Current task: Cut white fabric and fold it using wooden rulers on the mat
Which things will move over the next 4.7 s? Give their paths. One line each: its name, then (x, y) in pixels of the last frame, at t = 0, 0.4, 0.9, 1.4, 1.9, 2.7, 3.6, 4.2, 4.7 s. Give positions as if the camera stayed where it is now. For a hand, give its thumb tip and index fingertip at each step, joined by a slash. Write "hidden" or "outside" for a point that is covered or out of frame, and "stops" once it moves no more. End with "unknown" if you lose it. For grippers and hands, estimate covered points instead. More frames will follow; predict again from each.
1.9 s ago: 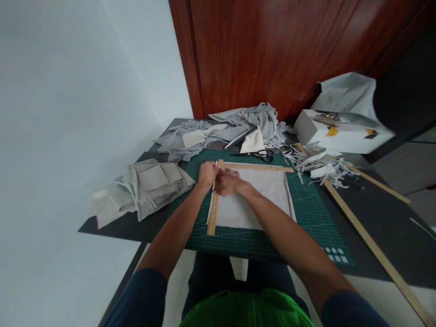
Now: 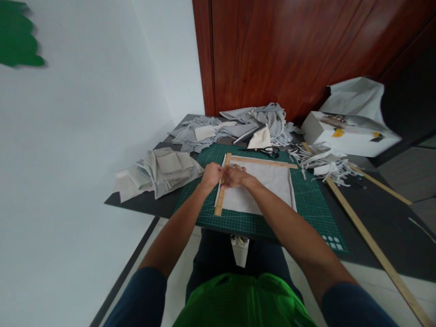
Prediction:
pink tailor's chalk: (221, 181) (220, 183) (220, 184) (221, 184) (218, 189) (218, 196) (215, 209) (222, 179) (243, 174)
left hand: (219, 171)/(223, 172) (218, 176)/(222, 177) (218, 182)/(221, 182) (218, 182)/(221, 182) (217, 186)/(219, 188) (216, 194)/(219, 194) (214, 208)/(216, 208) (219, 179)/(221, 175) (239, 172)/(242, 173)
right hand: (221, 189)/(223, 174) (220, 191)/(223, 175) (221, 189)/(223, 175) (219, 190)/(223, 175) (222, 188)/(224, 178) (221, 200)/(222, 184) (221, 199)/(223, 184) (223, 199)/(221, 180) (259, 180)/(255, 173)

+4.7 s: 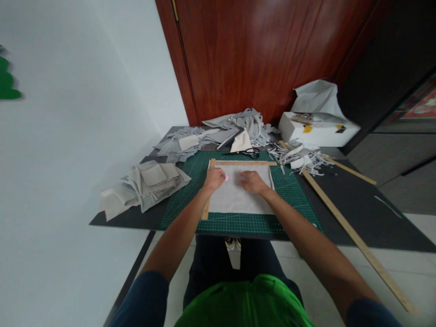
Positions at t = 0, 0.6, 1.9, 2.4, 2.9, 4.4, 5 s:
left hand: (223, 177)/(226, 177) (225, 176)/(227, 178) (210, 174)/(214, 174) (210, 174)/(214, 176) (210, 172)/(213, 172) stops
right hand: (242, 182)/(239, 175) (262, 170)/(258, 168) (246, 164)/(243, 164) (243, 167)/(240, 166) (269, 166)/(267, 165) (259, 166)/(254, 163) (267, 166)/(263, 163)

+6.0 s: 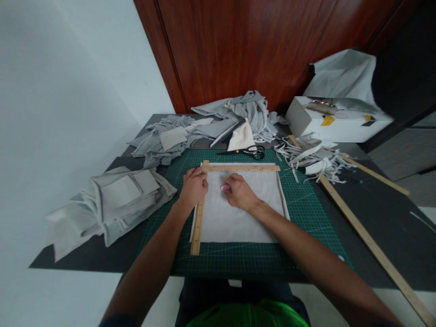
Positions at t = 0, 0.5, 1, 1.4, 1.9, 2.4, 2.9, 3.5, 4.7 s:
pink tailor's chalk: (224, 187) (270, 172) (277, 170) hidden hidden hidden hidden hidden hidden
left hand: (203, 181)/(208, 181) (219, 173)/(222, 173) (266, 180)/(270, 175) (268, 180)/(269, 179) (268, 181)/(269, 177) (267, 180)/(269, 177) (268, 180)/(270, 177) (267, 181)/(269, 177) (241, 169)/(246, 171)
right hand: (224, 188)/(224, 191) (270, 171)/(271, 174) (278, 170)/(275, 168) (278, 172)/(274, 172) (276, 169)/(272, 170) (276, 169)/(271, 170) (275, 170)/(271, 170) (276, 170)/(272, 171) (278, 173)/(271, 170)

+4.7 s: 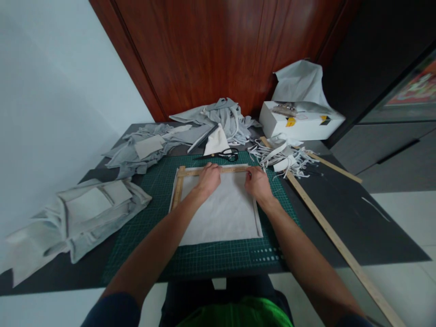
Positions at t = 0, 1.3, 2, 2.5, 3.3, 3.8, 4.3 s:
short wooden ruler: (220, 170) (218, 192) (238, 204) (240, 204) (217, 229) (216, 249) (213, 254)
left hand: (216, 174)/(222, 175) (209, 188)/(215, 183) (206, 186)/(209, 183) (210, 184)/(213, 181) (182, 199)/(186, 197) (187, 221)/(189, 214) (183, 229)/(188, 215)
right hand: (250, 175)/(245, 172) (229, 201)/(229, 194) (241, 203)/(240, 195) (243, 202)/(241, 195) (235, 220)/(227, 220) (231, 235)/(227, 235) (228, 239)/(221, 238)

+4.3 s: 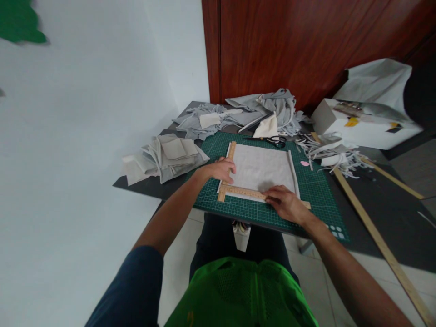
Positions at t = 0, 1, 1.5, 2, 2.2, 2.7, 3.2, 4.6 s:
left hand: (230, 184)/(234, 176) (251, 182)/(252, 179) (278, 200)/(277, 196) (276, 199)/(276, 196) (277, 199)/(277, 196) (277, 198)/(277, 196) (277, 199)/(277, 196) (219, 184)/(224, 181)
right hand: (267, 199)/(261, 197) (301, 189)/(291, 185) (298, 201)/(288, 190) (311, 204)/(294, 191) (301, 203)/(288, 191) (305, 207)/(292, 193) (304, 207)/(294, 194) (244, 195)/(237, 193)

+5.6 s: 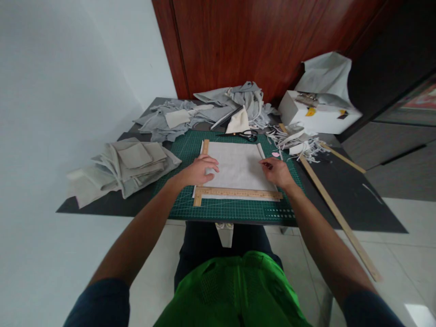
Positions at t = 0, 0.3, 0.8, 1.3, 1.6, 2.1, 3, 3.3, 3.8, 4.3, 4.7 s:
pink tailor's chalk: (275, 154) (275, 154) (274, 155) (274, 154) (277, 156) (279, 169) hidden hidden hidden hidden (289, 186)
left hand: (211, 176)/(217, 174) (222, 173)/(227, 173) (226, 172)/(229, 174) (260, 197)/(256, 192) (263, 196)/(258, 192) (264, 195)/(259, 191) (266, 194)/(265, 198) (266, 194)/(264, 198) (265, 194)/(263, 199) (265, 194)/(263, 200) (263, 195)/(270, 197)
right hand: (262, 165)/(258, 164) (276, 156)/(274, 154) (274, 156)/(274, 156) (273, 155)/(274, 156) (275, 156)/(277, 159) (279, 167)/(281, 170) (281, 197)/(276, 198) (278, 197)/(274, 197) (278, 198)/(273, 198) (278, 198)/(272, 199) (290, 185)/(289, 184)

